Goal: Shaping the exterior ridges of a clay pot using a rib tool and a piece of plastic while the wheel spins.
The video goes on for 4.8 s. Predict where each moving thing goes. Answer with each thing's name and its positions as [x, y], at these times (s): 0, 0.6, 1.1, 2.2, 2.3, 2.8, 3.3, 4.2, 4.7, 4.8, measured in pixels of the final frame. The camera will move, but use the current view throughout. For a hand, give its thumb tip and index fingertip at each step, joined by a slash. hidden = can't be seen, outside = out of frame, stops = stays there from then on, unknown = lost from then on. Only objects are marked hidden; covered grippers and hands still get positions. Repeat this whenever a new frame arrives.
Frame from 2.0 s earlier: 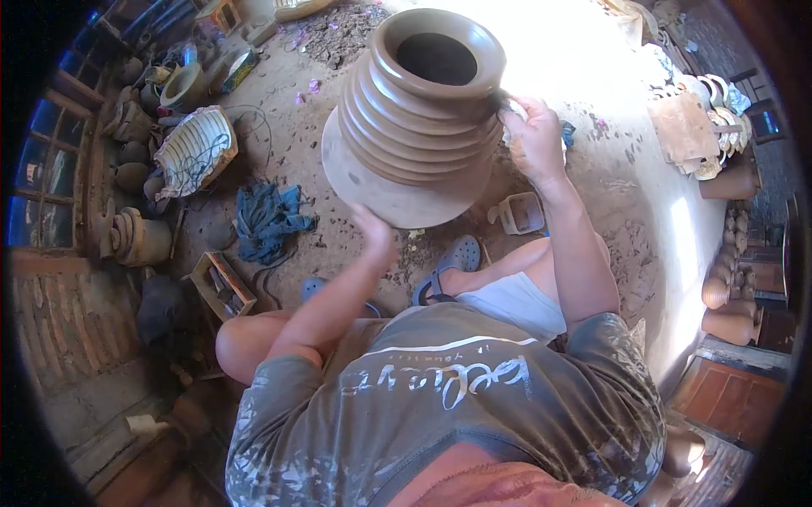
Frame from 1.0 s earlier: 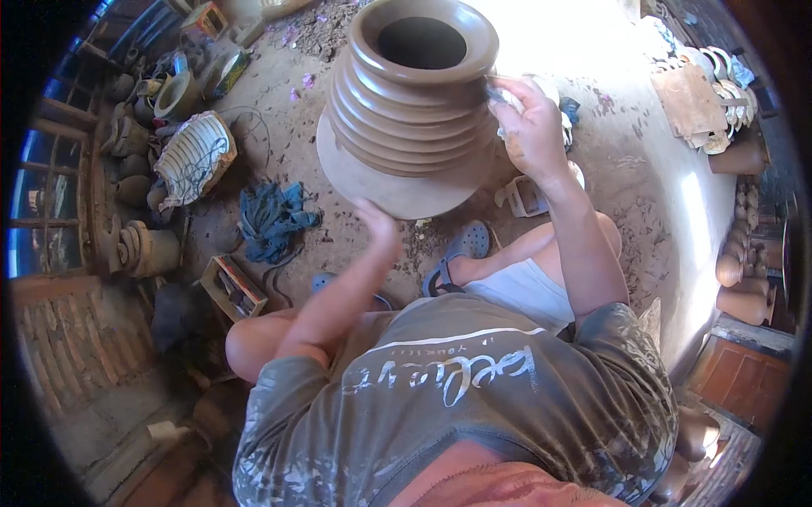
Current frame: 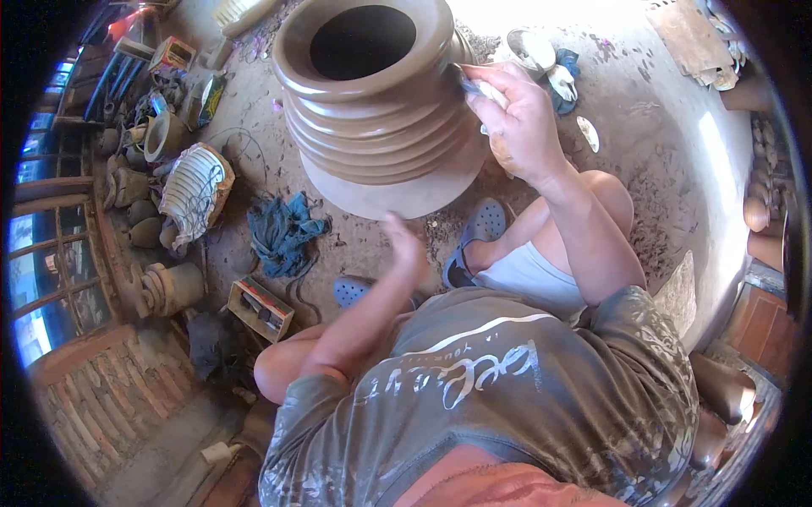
ridged clay pot: [373, 86] [369, 87] [371, 87] [369, 90] [369, 90] [365, 94] [362, 94] stops
rib tool with plastic piece: [476, 89] [467, 101] [486, 88] [471, 118] [465, 124] [489, 107] [487, 115] [483, 126] stops
left hand: [386, 209]/[403, 205] [413, 211]/[426, 212] [372, 205]/[391, 201] [308, 192]/[332, 180] [348, 203]/[367, 192] [385, 211]/[401, 209] [401, 217]/[414, 214] [308, 194]/[323, 181] [330, 195]/[342, 185] [382, 208]/[390, 203]
right hand: [474, 92]/[464, 67] [467, 108]/[455, 84] [486, 94]/[473, 69] [474, 126]/[462, 100] [470, 128]/[459, 103] [487, 114]/[477, 88] [481, 120]/[476, 95] [481, 134]/[474, 108] stops

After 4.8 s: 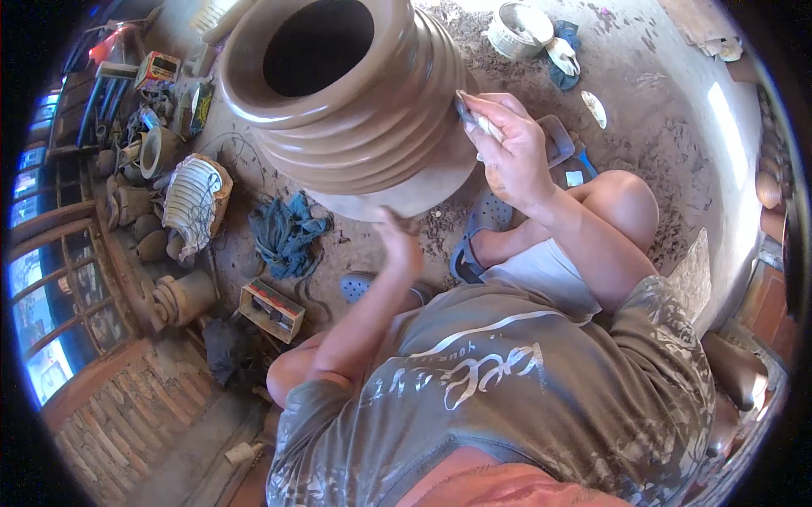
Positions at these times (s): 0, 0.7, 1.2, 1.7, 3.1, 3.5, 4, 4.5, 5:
round pottery wheel: [387, 167] [387, 167] [390, 163] [388, 164] [387, 164] [387, 162] [389, 163] [386, 160] [403, 151]
rib tool with plastic piece: [475, 118] [478, 121] [465, 142] [482, 113] [471, 139] [474, 112] [474, 124] [469, 133] [466, 119]
left hand: [379, 206]/[389, 197] [401, 216]/[419, 211] [400, 214]/[417, 208] [418, 214]/[438, 210] [307, 198]/[323, 179] [310, 199]/[328, 183] [336, 209]/[355, 192] [377, 210]/[392, 205] [395, 212]/[411, 208]
right hand: [472, 124]/[463, 97] [472, 128]/[466, 100] [467, 152]/[457, 126] [474, 120]/[469, 96] [468, 145]/[461, 121] [469, 117]/[462, 93] [467, 132]/[462, 107] [461, 142]/[457, 118] [459, 127]/[454, 106]

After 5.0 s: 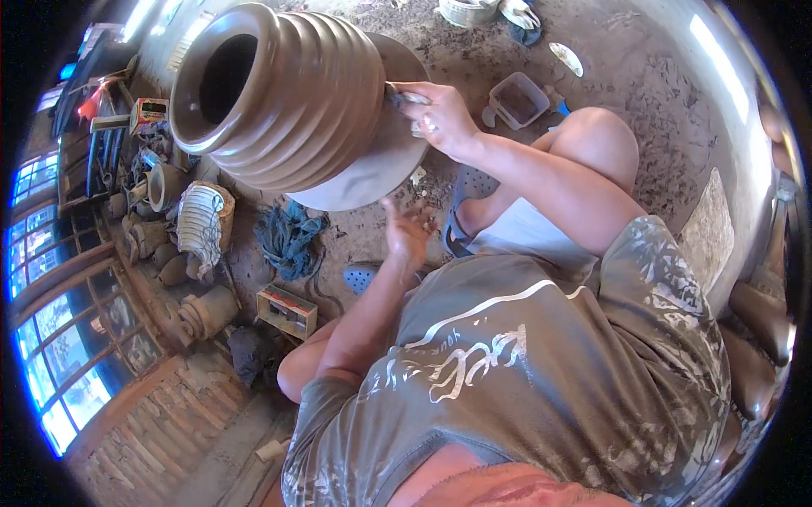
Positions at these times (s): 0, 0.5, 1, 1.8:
round pottery wheel: [362, 142] [358, 144] [342, 160] [344, 156]
rib tool with plastic piece: [403, 96] [402, 106] [403, 104] [538, 8]
left hand: [372, 200]/[392, 194] [394, 193]/[417, 188] [316, 192]/[285, 191] [289, 255]/[267, 245]
right hand: [398, 106]/[390, 88] [395, 113]/[387, 94] [394, 111]/[388, 95] [529, 18]/outside

